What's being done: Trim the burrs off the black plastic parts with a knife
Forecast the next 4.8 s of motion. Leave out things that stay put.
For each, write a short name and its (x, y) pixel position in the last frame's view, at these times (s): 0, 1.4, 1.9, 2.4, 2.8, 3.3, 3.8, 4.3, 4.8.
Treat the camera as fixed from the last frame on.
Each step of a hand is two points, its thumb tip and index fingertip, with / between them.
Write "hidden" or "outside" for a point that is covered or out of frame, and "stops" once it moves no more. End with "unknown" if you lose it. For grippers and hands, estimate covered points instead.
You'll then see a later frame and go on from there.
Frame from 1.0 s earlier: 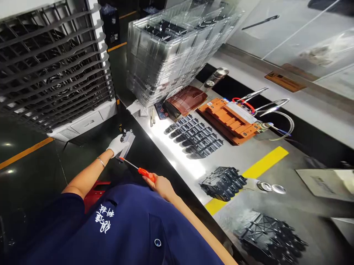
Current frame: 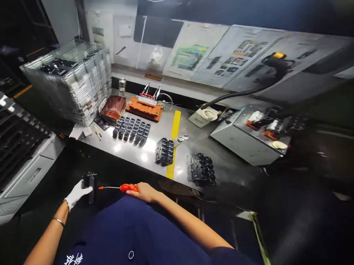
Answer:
orange air blow gun: (128, 188) (184, 173) (159, 179) (133, 186) (116, 188) (118, 186) (111, 191) (121, 180) (151, 180)
black plastic part: (90, 187) (155, 147) stops
black plastic part: (145, 135) hidden (146, 143) (96, 180) (84, 183) (77, 181) (87, 173) (89, 183) (106, 177)
right hand: (126, 192)/(137, 198) (183, 173)/(183, 179) unknown

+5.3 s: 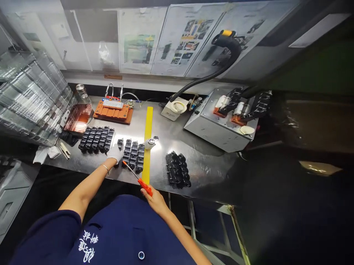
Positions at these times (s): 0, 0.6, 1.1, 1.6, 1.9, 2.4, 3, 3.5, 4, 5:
orange air blow gun: (145, 186) (131, 182) (102, 216) (75, 224) (75, 217) (72, 227) (82, 208) (97, 212) (138, 185) (123, 200)
black plastic part: (108, 141) (110, 153) (73, 199) (48, 217) (51, 221) (47, 208) (54, 211) (56, 209) (108, 152) (112, 150)
black plastic part: (102, 140) (102, 140) (102, 140) (102, 140) (102, 140) (102, 140) (102, 140) (102, 140) (102, 140) (76, 182)
left hand: (124, 150)/(118, 148) (113, 157)/(109, 153) (71, 193)/(76, 199) (38, 213)/(46, 211) (35, 216)/(41, 211) (39, 206)/(39, 206) (49, 212)/(51, 202) (61, 199)/(68, 201) (111, 155)/(107, 149) unknown
right hand: (142, 189)/(142, 192) (127, 184)/(133, 188) (99, 219)/(112, 222) (68, 231)/(86, 227) (68, 225)/(82, 226) (66, 235)/(82, 231) (75, 214)/(90, 212) (93, 219)/(108, 222) (135, 187)/(139, 193) (120, 206)/(127, 209)

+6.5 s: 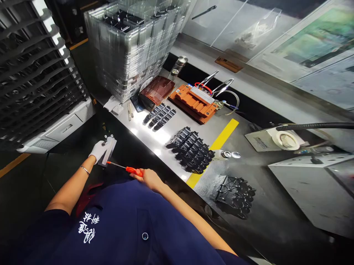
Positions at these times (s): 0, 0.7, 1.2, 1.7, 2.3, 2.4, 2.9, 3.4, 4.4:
orange air blow gun: (133, 172) (150, 167) (182, 184) (194, 188) (156, 175) (151, 168) (140, 165) (138, 169) (158, 169)
black plastic part: (108, 150) (117, 155) (169, 136) hidden hidden hidden hidden hidden hidden
black plastic part: (164, 119) (164, 119) (164, 119) (170, 115) (118, 148) (114, 151) (106, 150) (109, 146) (121, 153)
left hand: (110, 144)/(108, 146) (122, 154)/(121, 148) (176, 138)/(174, 133) (181, 122)/(177, 117) (124, 142)/(125, 147) (118, 143)/(120, 148) (109, 152)/(107, 148) (111, 141)/(108, 141) (129, 150)/(127, 146)
right hand: (131, 174)/(138, 179) (148, 168)/(153, 175) (180, 185)/(180, 190) (192, 190)/(193, 195) (156, 176)/(160, 181) (149, 170)/(154, 176) (136, 167)/(143, 173) (135, 172)/(141, 177) (156, 171)/(160, 179)

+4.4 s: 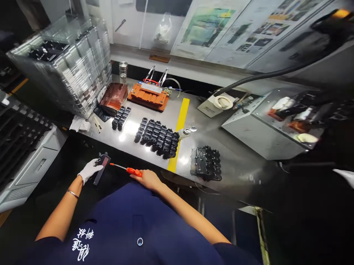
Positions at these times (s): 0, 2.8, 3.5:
orange air blow gun: (133, 172) hidden (114, 180)
black plastic part: (124, 119) (90, 180) (91, 160)
left hand: (103, 164)/(102, 161) (83, 171)/(86, 171) (90, 159)/(86, 157)

